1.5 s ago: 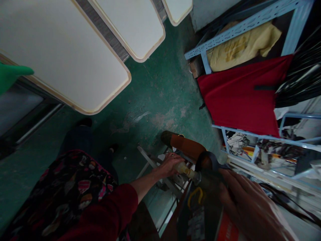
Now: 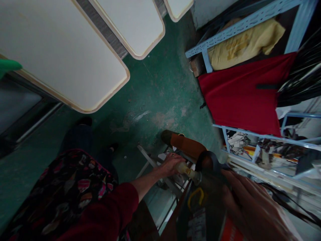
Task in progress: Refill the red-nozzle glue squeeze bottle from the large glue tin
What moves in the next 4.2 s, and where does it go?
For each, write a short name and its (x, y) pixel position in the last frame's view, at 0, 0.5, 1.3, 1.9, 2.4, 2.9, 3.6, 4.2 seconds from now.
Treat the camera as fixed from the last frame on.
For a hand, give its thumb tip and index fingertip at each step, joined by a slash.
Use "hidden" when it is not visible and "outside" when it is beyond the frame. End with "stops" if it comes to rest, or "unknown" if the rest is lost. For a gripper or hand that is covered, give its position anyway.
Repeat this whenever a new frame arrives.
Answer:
right hand: (224, 191)/(219, 174) (225, 191)/(218, 175) (224, 190)/(219, 173) (223, 191)/(219, 174) (223, 191)/(219, 174) (219, 188)/(217, 173) (221, 188)/(215, 173) (218, 186)/(215, 171)

